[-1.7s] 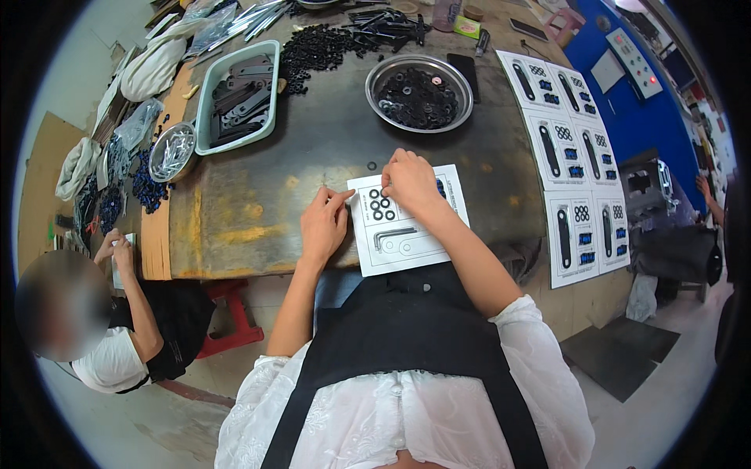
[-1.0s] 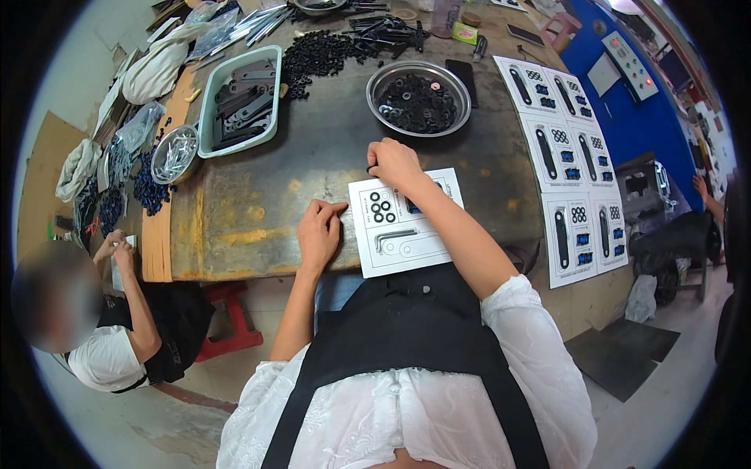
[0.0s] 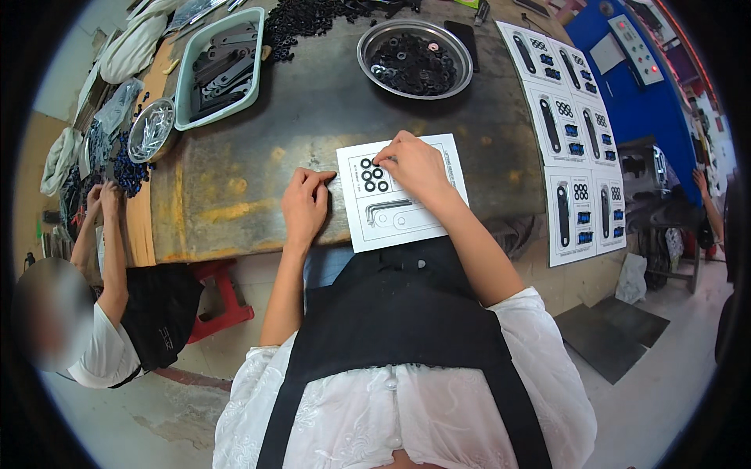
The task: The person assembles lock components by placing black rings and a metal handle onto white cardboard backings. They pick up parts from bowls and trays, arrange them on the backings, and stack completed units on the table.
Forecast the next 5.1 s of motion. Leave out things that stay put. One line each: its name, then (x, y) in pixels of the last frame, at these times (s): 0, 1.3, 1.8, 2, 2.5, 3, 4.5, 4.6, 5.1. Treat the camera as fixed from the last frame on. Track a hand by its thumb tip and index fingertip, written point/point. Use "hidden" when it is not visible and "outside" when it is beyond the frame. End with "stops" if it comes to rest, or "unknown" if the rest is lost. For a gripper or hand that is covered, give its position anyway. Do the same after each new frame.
long black metal handle: hidden hidden hidden hidden hidden (226, 49) (334, 172) (361, 178) (442, 189)
short dark metal plate: hidden hidden hidden hidden hidden (238, 71) (422, 218) (421, 218) hidden
left hand: (322, 184)/(330, 175) (316, 170)/(321, 159) (234, 76)/(230, 70) (245, 78)/(235, 68) (247, 79)/(236, 73) (230, 62)/(224, 62) (331, 181)/(346, 175) (356, 191)/(367, 191) (432, 197)/(429, 193)
right hand: (384, 163)/(380, 164) (501, 174)/(502, 149) outside unknown

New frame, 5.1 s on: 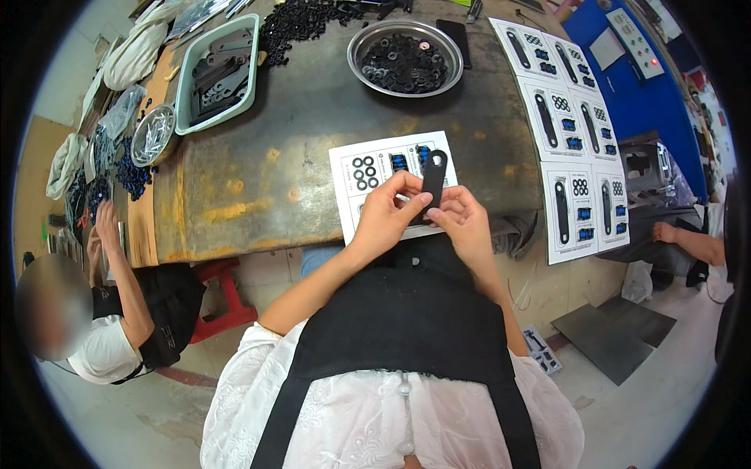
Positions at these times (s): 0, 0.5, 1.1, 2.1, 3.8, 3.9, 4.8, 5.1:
white cardboard backing with parts: (393, 188) (393, 188) (393, 188) (395, 190) (470, 156) stops
long black metal handle: (432, 185) (421, 218) (407, 215) (477, 179) stops
left hand: (420, 194)/(418, 190) (387, 232)/(385, 228) (374, 229)/(371, 224) (316, 202)/(315, 200) (287, 122)/(281, 124) (290, 122)/(283, 125) (304, 167)/(297, 166) (303, 157)/(298, 159)
right hand: (432, 212)/(434, 197) (441, 214)/(437, 202) (417, 226)/(419, 205) (447, 199)/(452, 180) (384, 211)/(376, 209) (378, 215)/(369, 213) (348, 201)/(342, 195) (365, 226)/(356, 225)

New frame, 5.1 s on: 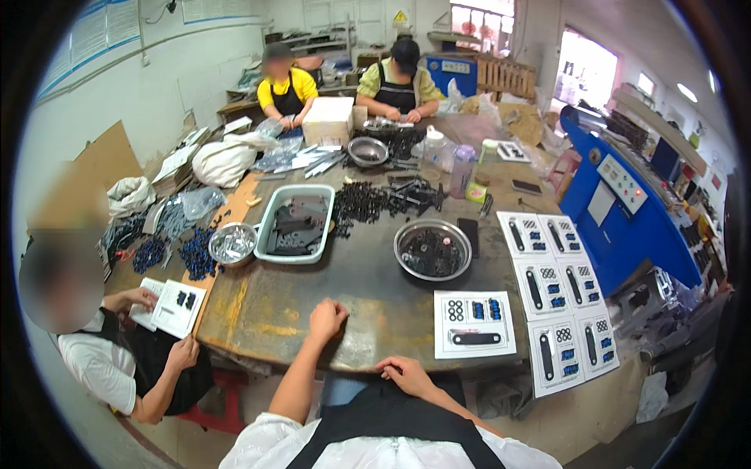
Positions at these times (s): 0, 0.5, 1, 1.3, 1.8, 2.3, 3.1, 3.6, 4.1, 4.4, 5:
white cardboard backing with parts: (178, 308) (178, 308) (178, 308) (178, 308) (205, 321) (205, 325) (280, 346) (340, 343) (382, 341) stops
left hand: (345, 312)/(340, 313) (338, 300)/(329, 303) (277, 283)/(283, 281) (214, 320)/(223, 319) (185, 348)/(189, 347) (197, 351)/(190, 351) (299, 369)/(292, 364) (354, 374)/(352, 370) (389, 390)/(394, 391) (333, 279)/(333, 276) (310, 254)/(296, 249)
right hand: (385, 369)/(379, 367) (425, 388)/(416, 387) (435, 400)/(426, 399) (426, 392)/(415, 387) (358, 338)/(349, 318) (311, 316)/(302, 301) (331, 369)/(323, 374) (385, 365)/(378, 371) (429, 370)/(418, 380) (422, 379)/(414, 384) (396, 374)/(388, 369)

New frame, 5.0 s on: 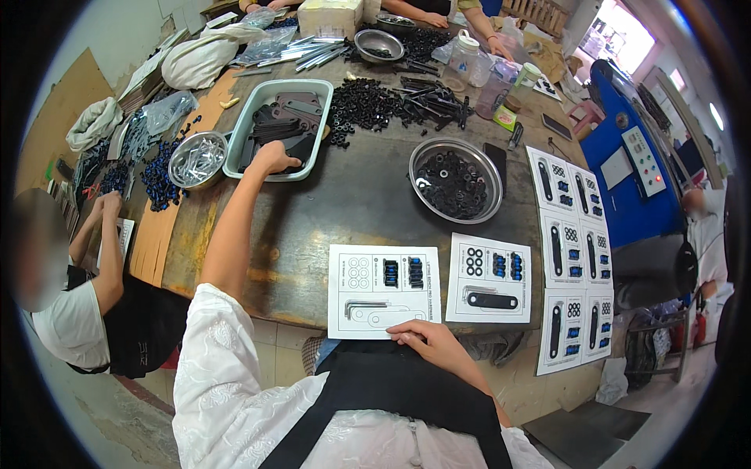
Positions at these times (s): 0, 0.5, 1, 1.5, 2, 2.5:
long black metal handle: hidden (301, 150) (337, 229) (323, 250) (382, 296) (437, 302)
short dark metal plate: hidden (311, 172) (415, 276) (415, 312) (403, 320) (405, 317)
left hand: (298, 165)/(280, 159) (296, 164)/(296, 164) (328, 245)/(331, 252) (313, 265)/(319, 272) (361, 301)/(368, 313) (400, 331)/(396, 324)
right hand: (402, 337)/(391, 329) (398, 313)/(383, 303) (421, 274)/(404, 274) (414, 309)/(422, 290) (418, 322)/(426, 302) (424, 314)/(425, 302)

